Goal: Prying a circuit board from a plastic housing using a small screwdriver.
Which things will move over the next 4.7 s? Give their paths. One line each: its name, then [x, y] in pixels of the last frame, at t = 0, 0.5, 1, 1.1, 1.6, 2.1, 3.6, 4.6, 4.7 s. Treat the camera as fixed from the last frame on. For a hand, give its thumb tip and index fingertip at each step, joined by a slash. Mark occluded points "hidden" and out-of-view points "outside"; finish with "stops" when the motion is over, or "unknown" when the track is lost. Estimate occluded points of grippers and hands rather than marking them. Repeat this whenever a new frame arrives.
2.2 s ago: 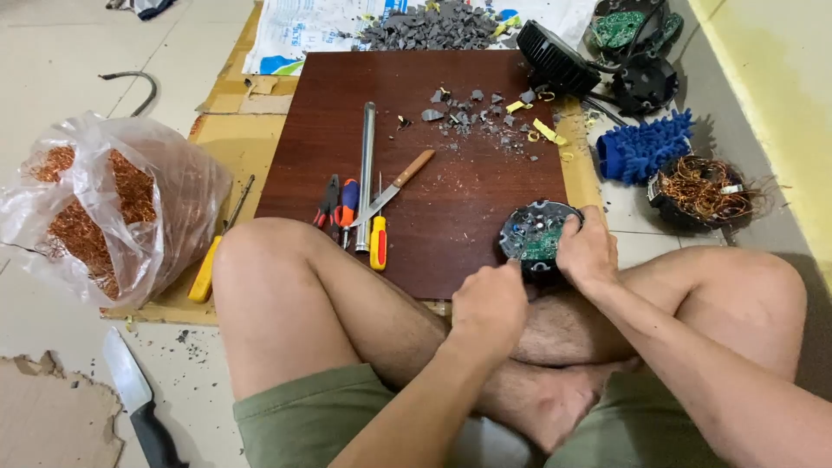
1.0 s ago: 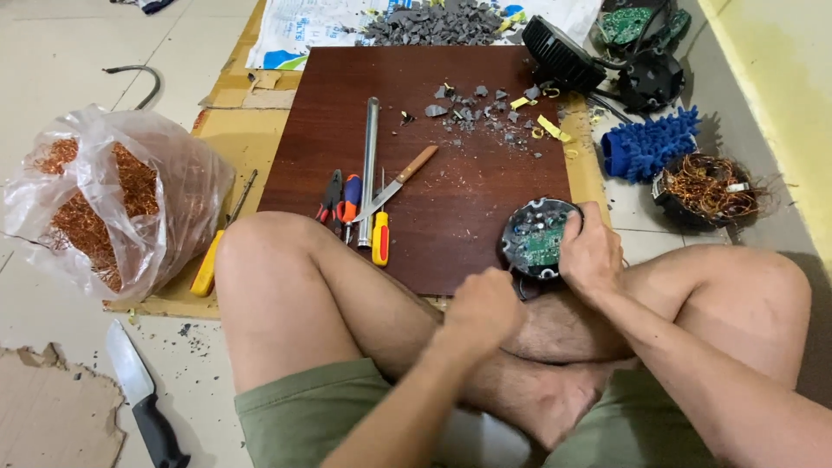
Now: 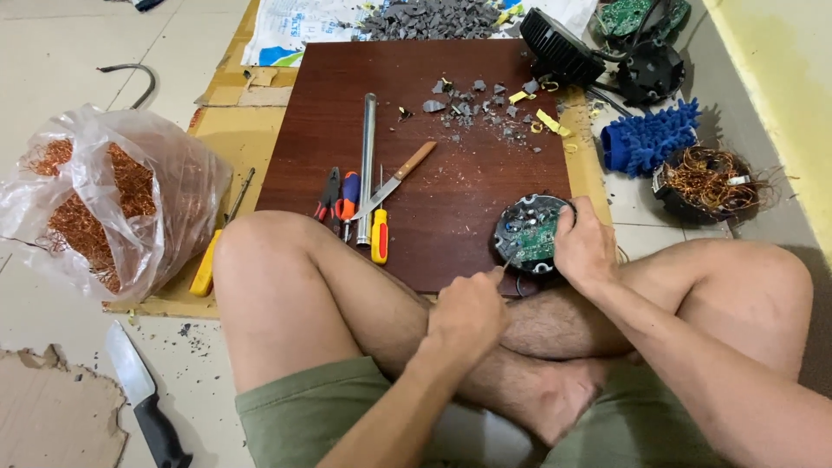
round black housing with green circuit board: [534, 234] [531, 238] [530, 246] [529, 247] [529, 256] [524, 248] [535, 248] stops
small thin screwdriver: [501, 270] [527, 283] [506, 261] [499, 265] [484, 272] [488, 269] [492, 248] [479, 258] [481, 257]
left hand: [488, 300]/[498, 276] [516, 314]/[528, 287] [497, 276]/[511, 270] [491, 283]/[500, 272] [475, 304]/[482, 280] [484, 295]/[489, 286] [471, 259]/[485, 249] [460, 272]/[470, 277] [457, 277]/[473, 274]
right hand: [565, 207]/[561, 207] [560, 212]/[557, 212] [550, 218]/[549, 213] [534, 217]/[550, 215] [532, 235]/[544, 237] [531, 225]/[540, 215] [531, 227]/[535, 211] [521, 231]/[519, 215] [520, 231]/[516, 216]

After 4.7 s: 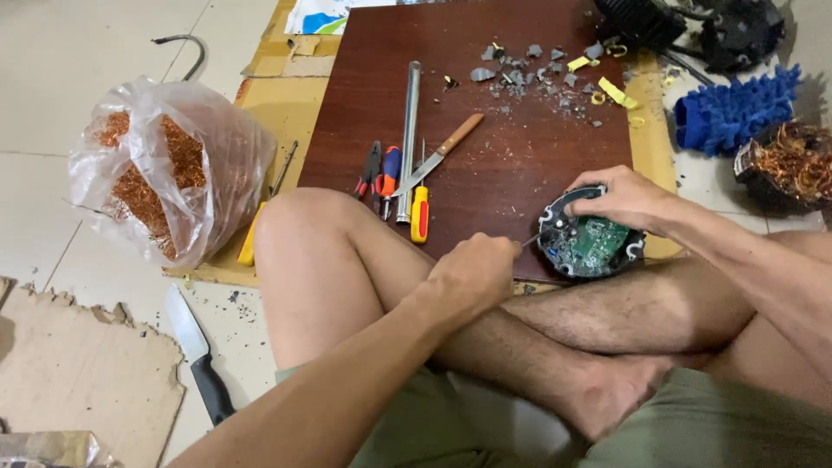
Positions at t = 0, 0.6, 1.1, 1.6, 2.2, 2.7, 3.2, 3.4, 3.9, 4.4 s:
round black housing with green circuit board: [588, 235] [589, 237] [580, 238] [582, 243] [589, 244] [581, 235] [578, 237] [577, 233] [568, 235] [577, 230]
small thin screwdriver: [524, 246] [528, 257] [524, 248] [530, 248] [537, 247] [507, 263] [528, 253] [526, 254] [520, 255] [515, 257]
left hand: [495, 267]/[513, 263] [513, 269]/[527, 274] [496, 270]/[509, 262] [527, 261]/[530, 265] [510, 273]/[521, 253] [503, 287]/[513, 257] [498, 281]/[502, 272] [548, 287]/[546, 288] [523, 296]/[533, 308] [504, 277]/[508, 266]
right hand: [568, 217]/[565, 200] [565, 221]/[564, 206] [554, 222]/[551, 210] [553, 225]/[546, 212] [574, 205]/[571, 210] [601, 202]/[604, 208] [606, 194]/[602, 202] [602, 195]/[592, 201] [601, 198]/[594, 200] [601, 209]/[619, 213]

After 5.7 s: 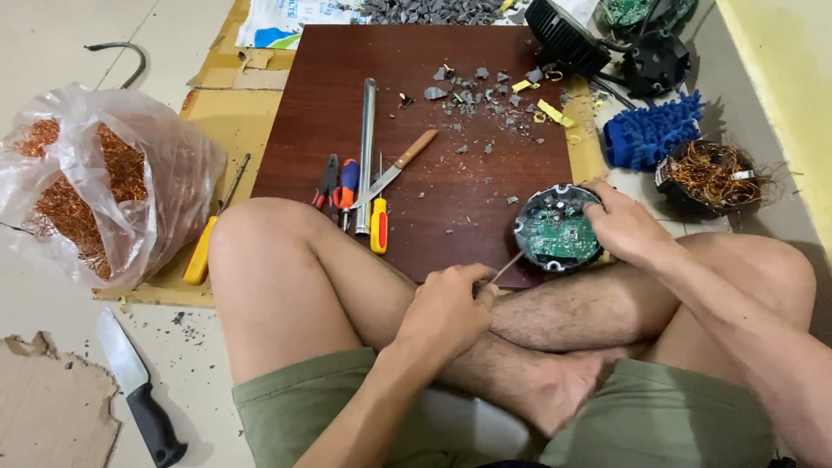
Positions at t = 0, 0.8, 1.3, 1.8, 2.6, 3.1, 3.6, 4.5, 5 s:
round black housing with green circuit board: [559, 229] [554, 234] [551, 234] [552, 233] [550, 235] [547, 234] [552, 227] [536, 243] [534, 241]
small thin screwdriver: [495, 277] [533, 276] [527, 268] [525, 273] [530, 268] [526, 277] [483, 255] [480, 248] [521, 261]
left hand: [486, 293]/[496, 279] [514, 312]/[532, 290] [514, 298]/[530, 286] [516, 292]/[525, 284] [522, 296]/[529, 278] [509, 303]/[519, 292] [480, 266]/[485, 258] [472, 264]/[478, 255] [504, 286]/[509, 278]
right hand: [593, 199]/[584, 189] [593, 215]/[582, 206] [587, 211]/[583, 202] [588, 213]/[585, 202] [582, 197]/[578, 209] [579, 198]/[576, 207] [566, 195]/[566, 207] [559, 217]/[558, 219] [571, 194]/[577, 215]

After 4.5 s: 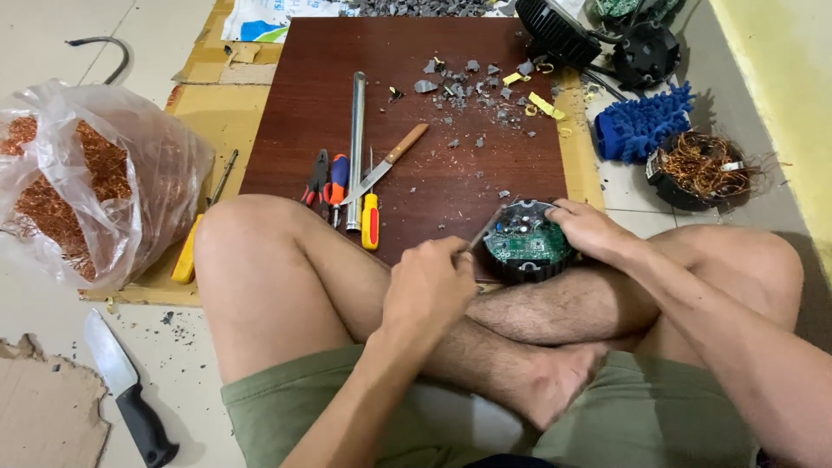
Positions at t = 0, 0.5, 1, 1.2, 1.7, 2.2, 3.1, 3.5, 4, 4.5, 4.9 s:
round black housing with green circuit board: [526, 241] [524, 238] [524, 238] [523, 237] [525, 227] [524, 232] [518, 221] [526, 226] [502, 235] [502, 238] [494, 232]
small thin screwdriver: [469, 247] [511, 259] [513, 256] [509, 257] hidden hidden hidden [519, 231] [508, 252] [502, 262] [495, 257]
left hand: [461, 262]/[467, 254] [494, 284]/[499, 277] [500, 274]/[504, 275] [495, 266]/[499, 267] [550, 275]/[551, 275] [522, 278]/[525, 281] [538, 254]/[536, 253] [506, 221]/[505, 231] [501, 267]/[511, 269] [488, 277]/[499, 271] [486, 292]/[486, 265]
right hand: [549, 214]/[547, 216] [560, 191]/[566, 211] [562, 189]/[574, 211] [565, 191]/[577, 212] [562, 184]/[578, 219] [562, 195]/[577, 221] [553, 209]/[561, 237] [563, 206]/[571, 228] [519, 236]/[531, 215] [508, 251]/[525, 222] [513, 235]/[525, 211]

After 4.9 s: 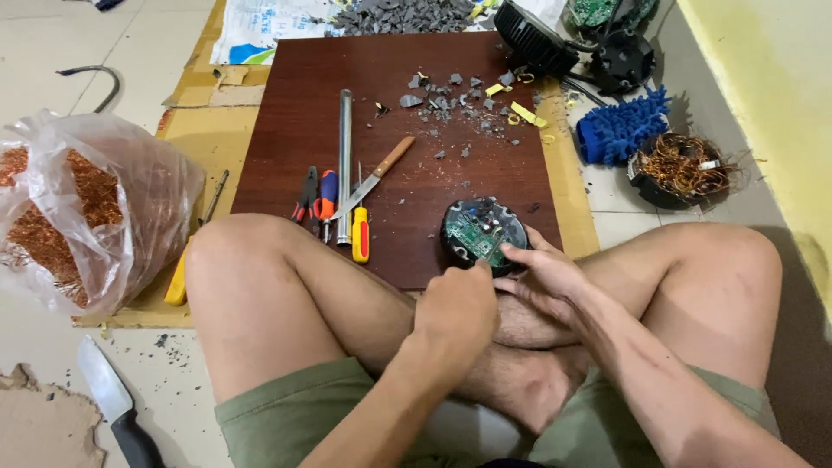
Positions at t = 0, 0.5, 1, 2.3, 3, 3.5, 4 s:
round black housing with green circuit board: [484, 237] [473, 243] [484, 255] [485, 241] [490, 251] [487, 248] [478, 243]
small thin screwdriver: [485, 261] [474, 266] [474, 282] hidden hidden hidden hidden
left hand: [478, 296]/[477, 270] [470, 291]/[470, 287] [451, 316]/[467, 290] [475, 304]/[485, 320] [444, 281]/[455, 279] [466, 289]/[476, 299] [456, 297]/[464, 300]
right hand: [501, 239]/[513, 215] [496, 236]/[500, 221] [486, 221]/[502, 228] [501, 210]/[512, 230] [506, 217]/[500, 238] [518, 228]/[513, 231] [501, 217]/[499, 222]

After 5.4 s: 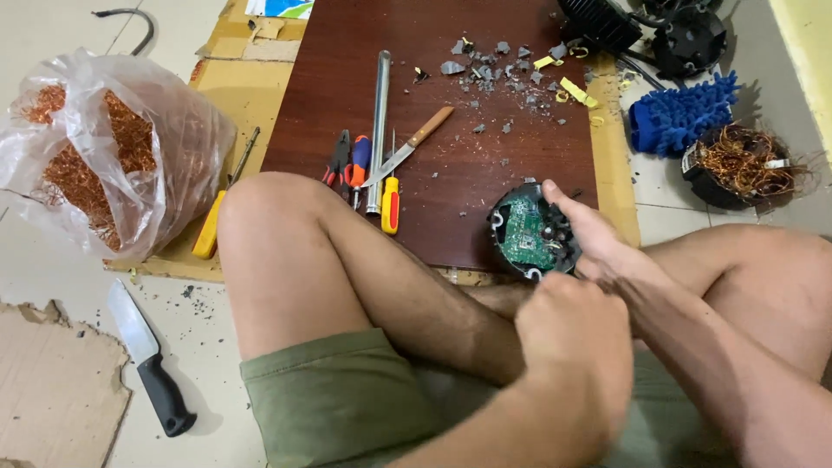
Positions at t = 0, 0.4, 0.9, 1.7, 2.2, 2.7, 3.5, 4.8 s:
round black housing with green circuit board: [532, 233] [530, 225] [541, 220] [530, 220] [524, 218] [518, 221] [520, 223] [544, 198]
small thin screwdriver: hidden [567, 279] [536, 260] [523, 272] [514, 269] hidden hidden [465, 198]
left hand: [595, 328]/[578, 327] [601, 345]/[587, 330] [508, 295]/[520, 285] [494, 295]/[507, 298] [485, 302]/[500, 294] [482, 283]/[495, 291] [466, 255]/[460, 255] [446, 237]/[455, 219]
right hand: [549, 187]/[536, 208] [556, 181]/[565, 212] [557, 170]/[564, 196] [561, 185]/[564, 201] [562, 190]/[570, 207] [555, 192]/[559, 197] [554, 193]/[557, 201] [568, 196]/[578, 181]

